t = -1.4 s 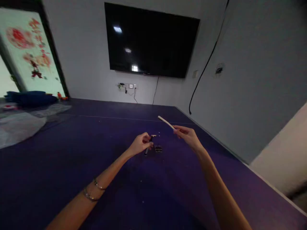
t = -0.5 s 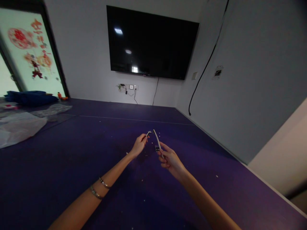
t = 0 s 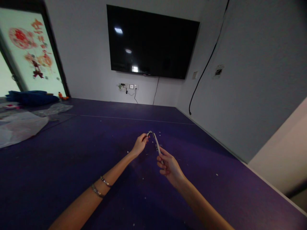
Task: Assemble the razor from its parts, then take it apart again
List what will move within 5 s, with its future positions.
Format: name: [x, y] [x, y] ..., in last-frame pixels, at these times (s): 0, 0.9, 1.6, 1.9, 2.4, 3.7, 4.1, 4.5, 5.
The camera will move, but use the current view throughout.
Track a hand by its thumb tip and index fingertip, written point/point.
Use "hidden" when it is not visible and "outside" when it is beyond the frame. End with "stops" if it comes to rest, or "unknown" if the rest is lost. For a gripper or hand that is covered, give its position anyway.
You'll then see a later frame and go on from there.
black and silver razor handle: [146, 137] [147, 138] [148, 139] [148, 139] [149, 140] [148, 140] [150, 140] [151, 140] [154, 142]
cream-colored toothbrush: [158, 147] [159, 144] [158, 147] [156, 148] [157, 147] [163, 136] [163, 138] [163, 138] [162, 141]
left hand: [148, 138]/[150, 138] [148, 139]/[150, 140] [151, 141]/[152, 141] [151, 140]/[151, 139] [153, 141]/[152, 141] [152, 138]/[151, 145] [154, 139]/[152, 146] [154, 140]/[152, 147] [155, 140]/[154, 149]
right hand: [159, 153]/[157, 146] [158, 153]/[158, 145] [157, 155]/[157, 146] [155, 157]/[156, 146] [156, 156]/[156, 146] [167, 136]/[168, 147] [167, 137]/[169, 148] [167, 138]/[167, 149] [166, 140]/[166, 150]

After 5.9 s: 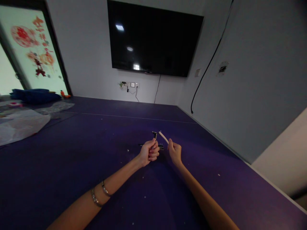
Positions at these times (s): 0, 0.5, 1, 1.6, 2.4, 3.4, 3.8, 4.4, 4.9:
black and silver razor handle: [155, 140] [147, 138] [148, 138] [148, 140] [150, 139] [144, 138] [146, 140] stops
cream-colored toothbrush: [166, 139] [161, 134] [154, 145] [152, 148] [156, 144] [166, 123] [159, 134] [161, 137] [162, 137]
left hand: [156, 138]/[154, 148] [152, 137]/[150, 144] [153, 137]/[150, 144] [152, 139]/[151, 145] [153, 139]/[152, 145] [149, 136]/[146, 142] [150, 138]/[148, 145] stops
right hand: [170, 139]/[169, 149] [160, 136]/[157, 139] [153, 149]/[152, 153] [153, 150]/[151, 155] [155, 149]/[153, 154] [170, 130]/[168, 130] [167, 139]/[161, 135] [170, 140]/[164, 136] [171, 140]/[165, 137]

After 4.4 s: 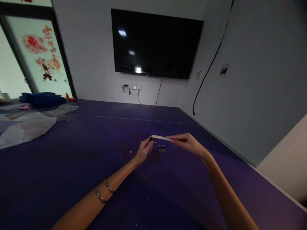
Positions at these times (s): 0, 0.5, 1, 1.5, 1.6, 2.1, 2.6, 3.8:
black and silver razor handle: [148, 142] [149, 142] [152, 144] [153, 147] [153, 147] [153, 147] [153, 146] [147, 134]
cream-colored toothbrush: [164, 139] [164, 139] [163, 135] [163, 136] [162, 138] [162, 137] [162, 139] [166, 133]
left hand: [153, 141]/[152, 147] [154, 141]/[151, 147] [156, 140]/[156, 145] [156, 144]/[157, 149] [155, 143]/[156, 148] [156, 143]/[156, 150] [155, 144]/[155, 150] [153, 132]/[152, 138]

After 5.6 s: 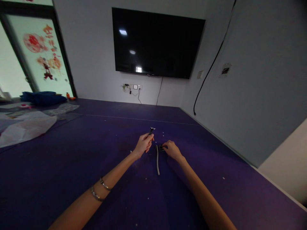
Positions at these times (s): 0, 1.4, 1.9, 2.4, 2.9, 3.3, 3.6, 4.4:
black and silver razor handle: [150, 134] [157, 142] [156, 143] [156, 143] [153, 140] [147, 134] [150, 139] [153, 151]
dark razor blade cartridge: [162, 146] [160, 134] [158, 134] [157, 134] [154, 131] [146, 125] [147, 129] [153, 143]
left hand: [154, 135]/[153, 140] [159, 146]/[158, 145] [158, 146]/[158, 145] [158, 145]/[157, 145] [156, 141]/[155, 140] [152, 133]/[149, 133] [154, 136]/[149, 136] [141, 135]/[141, 135]
right hand: [164, 148]/[162, 147] [164, 135]/[159, 133] [162, 135]/[157, 134] [162, 135]/[158, 135] [162, 135]/[159, 130] [153, 144]/[153, 141] [151, 144]/[154, 144] [153, 152]/[155, 156]

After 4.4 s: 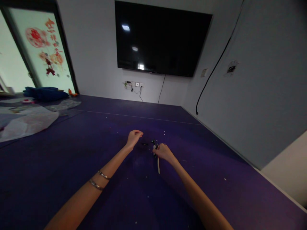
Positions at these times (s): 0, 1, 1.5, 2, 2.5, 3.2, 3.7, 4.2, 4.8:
dark razor blade cartridge: [145, 144] [145, 144] [154, 141] [157, 141] [163, 142] [164, 145] [164, 145] [163, 145] hidden
left hand: [142, 133]/[142, 133] [143, 144]/[144, 144] [151, 142]/[154, 141] [155, 143]/[158, 142] [159, 147]/[160, 138] [163, 150]/[162, 144] [163, 150]/[163, 144] [163, 151]/[163, 145] [163, 144]/[162, 140]
right hand: [154, 150]/[156, 155] [163, 144]/[164, 149] [163, 139]/[161, 139] [160, 142]/[159, 142] [167, 142]/[165, 142] [167, 145]/[165, 145] [167, 146]/[164, 147] [166, 146]/[164, 146] [171, 144]/[168, 142]

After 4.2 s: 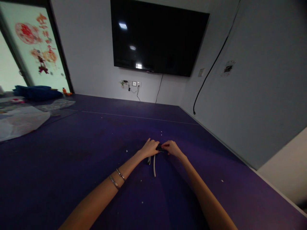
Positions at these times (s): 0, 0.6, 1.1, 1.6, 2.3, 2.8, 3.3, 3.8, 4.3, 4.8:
black and silver razor handle: [149, 160] [149, 160] [148, 159] [149, 156] [154, 148] [177, 152] [200, 160] [198, 157] [200, 160] [200, 160]
cream-colored toothbrush: [154, 163] [154, 163] [154, 163] [154, 163] [154, 163] [154, 163] [154, 163] [155, 159] [167, 157] [201, 156]
dark razor blade cartridge: hidden hidden [151, 146] [151, 145] [156, 136] [174, 137] [193, 149] stops
left hand: [159, 152]/[160, 146] [159, 145]/[159, 140] [150, 154]/[146, 155] [152, 156]/[150, 156] [155, 151]/[153, 152] [160, 158]/[154, 159] [158, 160]/[154, 160] [155, 159]/[153, 160] [166, 160]/[164, 158] [165, 154]/[162, 151]
right hand: [163, 147]/[160, 147] [168, 144]/[165, 142] [168, 147]/[166, 144] [169, 147]/[166, 144] [157, 144]/[157, 144] [176, 147]/[174, 146] [199, 156]/[196, 156] [197, 155]/[195, 155] [166, 149]/[166, 148] [198, 149]/[196, 150]

